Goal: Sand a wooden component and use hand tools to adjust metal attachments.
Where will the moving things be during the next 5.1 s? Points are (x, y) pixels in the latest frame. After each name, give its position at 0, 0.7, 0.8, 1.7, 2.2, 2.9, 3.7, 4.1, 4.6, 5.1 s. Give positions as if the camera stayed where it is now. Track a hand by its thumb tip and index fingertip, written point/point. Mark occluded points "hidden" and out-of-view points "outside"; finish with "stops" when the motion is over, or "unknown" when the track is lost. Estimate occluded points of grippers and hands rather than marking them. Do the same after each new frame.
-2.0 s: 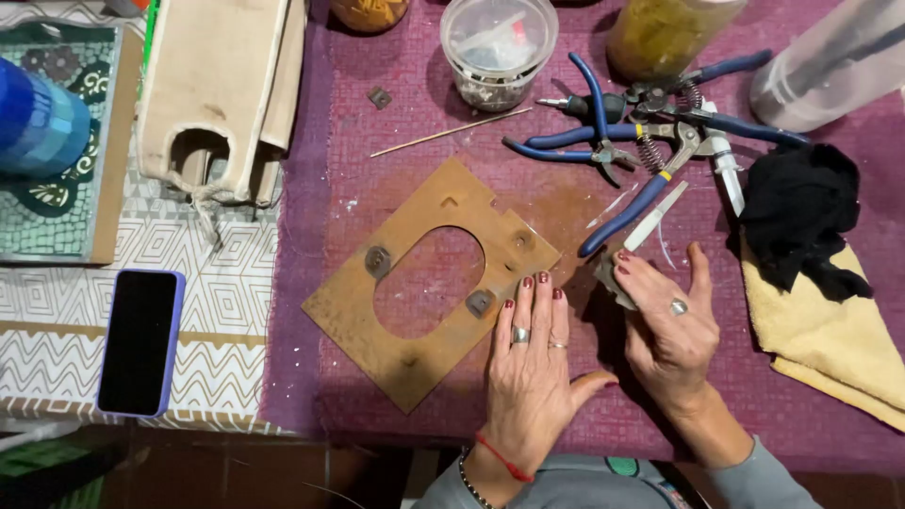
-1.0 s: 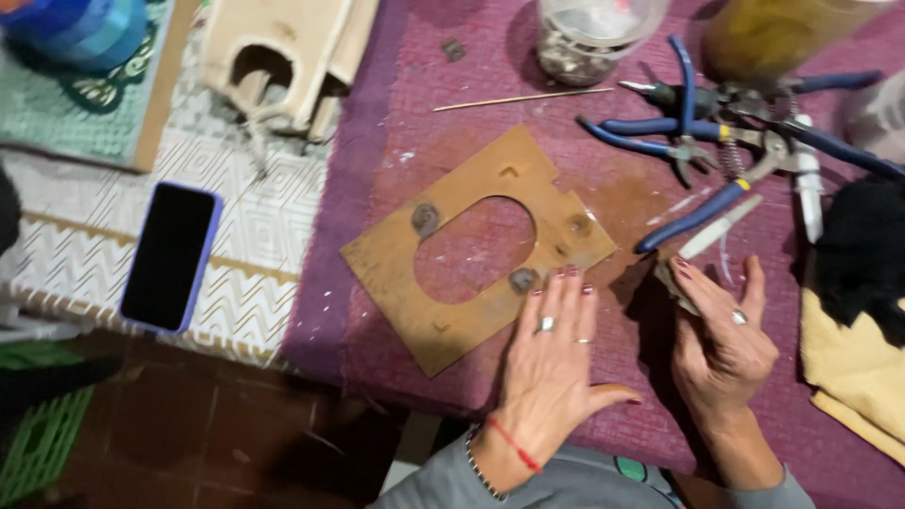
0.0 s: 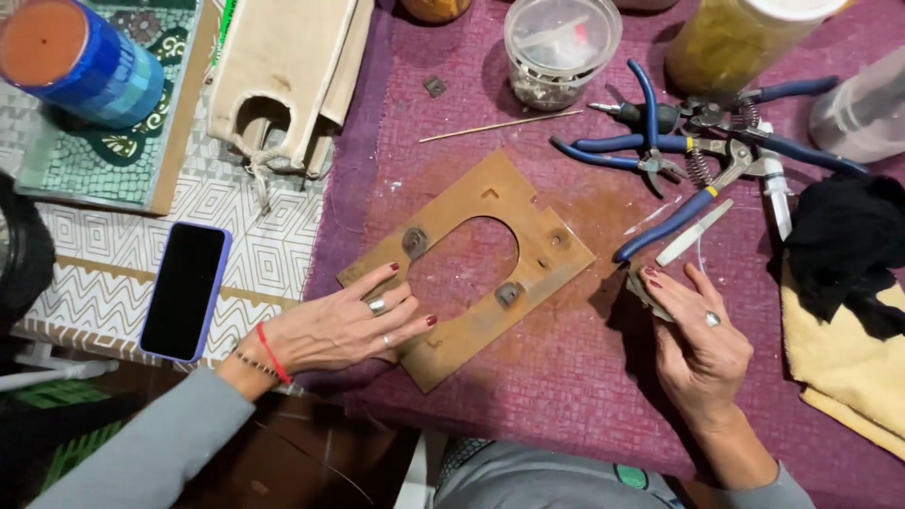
rusty brown plate with oval cutout: (464, 269) (474, 267) (481, 264) stops
small gray piece of sandpaper: (646, 293) (658, 285) (638, 295) (538, 320) (515, 338) (516, 345) (539, 341) (541, 334) (580, 332) (564, 350)
left hand: (385, 332)/(430, 311) (537, 369)/(500, 302) (546, 356)/(507, 295) (477, 344)/(455, 297) (477, 351)/(454, 301) stops
right hand: (657, 321)/(647, 285) (665, 317)/(662, 286) (658, 330)/(643, 294) (539, 361)/(528, 326) (519, 395)/(505, 353) (528, 386)/(510, 352) (548, 391)/(532, 362) (546, 384)/(528, 351) (572, 381)/(563, 345) (554, 392)/(550, 359)

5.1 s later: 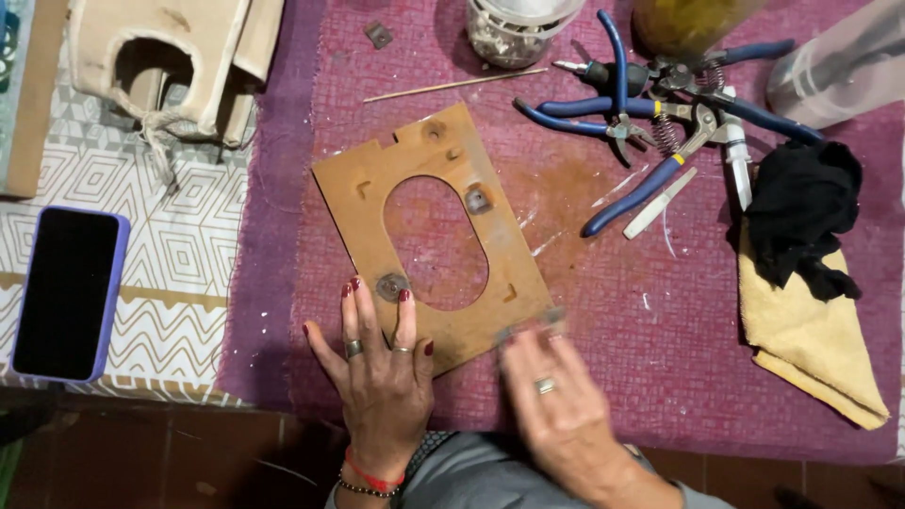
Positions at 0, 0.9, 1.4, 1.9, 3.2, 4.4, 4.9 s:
small gray piece of sandpaper: (527, 334) (550, 328) (558, 321) (553, 325) (473, 344) (521, 260) (522, 256)
right hand: (518, 378)/(514, 345) (543, 373)/(538, 335) (557, 363)/(551, 327) (551, 375)/(546, 333) (461, 396)/(456, 364) (516, 306)/(510, 264) (513, 290)/(511, 254)

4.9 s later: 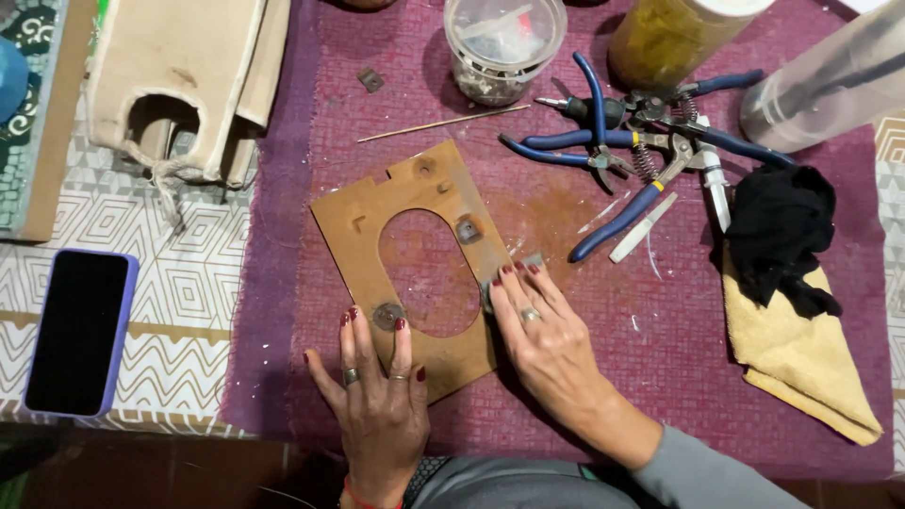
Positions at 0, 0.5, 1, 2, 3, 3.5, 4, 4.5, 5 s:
small gray piece of sandpaper: (511, 281) (517, 303) (499, 320) (498, 342) (469, 364) (498, 334) (472, 342) (470, 366) (493, 373)
right hand: (503, 315)/(499, 280) (512, 338)/(505, 307) (494, 364)/(488, 326) (516, 385)/(491, 359) (478, 423)/(460, 381) (506, 388)/(489, 349) (473, 387)/(458, 356) (474, 429)/(455, 383) (501, 428)/(484, 390)

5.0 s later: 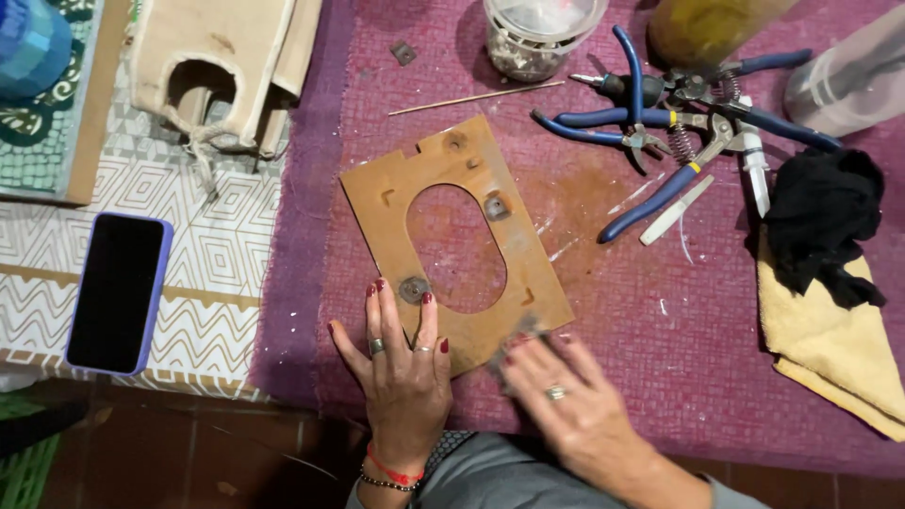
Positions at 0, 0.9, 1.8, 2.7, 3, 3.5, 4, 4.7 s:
small gray piece of sandpaper: (518, 348) (549, 334) (578, 322) (571, 309) (557, 320) (563, 301) (507, 300) (505, 304)
right hand: (524, 402)/(508, 364) (547, 380)/(539, 346) (572, 371)/(568, 331) (559, 363)/(558, 316) (554, 355)/(543, 331) (559, 350)/(552, 307) (508, 350)/(493, 321) (511, 347)/(492, 331)

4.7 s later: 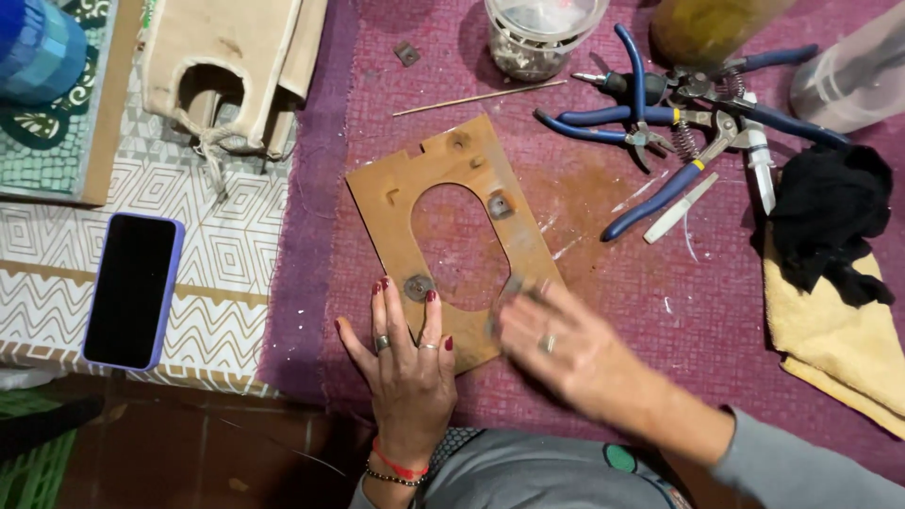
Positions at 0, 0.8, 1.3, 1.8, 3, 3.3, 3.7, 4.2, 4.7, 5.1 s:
small gray piece of sandpaper: (511, 304) (519, 322) (521, 287) (530, 333) (558, 284) (550, 264) (543, 274) (494, 350) (547, 273) (531, 344)
right hand: (517, 346)/(498, 330) (525, 354)/(509, 340) (527, 326)/(505, 305) (535, 383)/(518, 356) (556, 336)/(546, 292) (550, 296)/(537, 275) (537, 303)/(527, 287) (508, 405)/(489, 383) (550, 306)/(534, 288) (541, 405)/(524, 369)

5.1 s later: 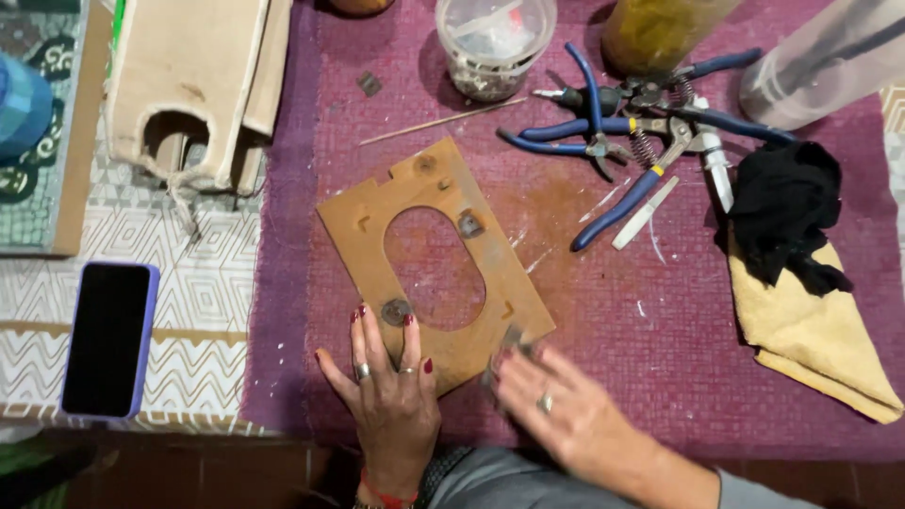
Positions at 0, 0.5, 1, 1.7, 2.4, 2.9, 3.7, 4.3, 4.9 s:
small gray piece of sandpaper: (506, 358) (542, 328) (549, 312) (521, 333) (510, 345) (491, 310) (536, 338) (542, 329) (532, 276)
right hand: (520, 418)/(501, 384) (542, 365)/(525, 339) (550, 359)/(541, 319) (521, 374)/(505, 348) (515, 398)/(500, 367) (498, 345)/(483, 324) (535, 385)/(523, 351) (536, 377)/(526, 344) (532, 325)/(524, 283)

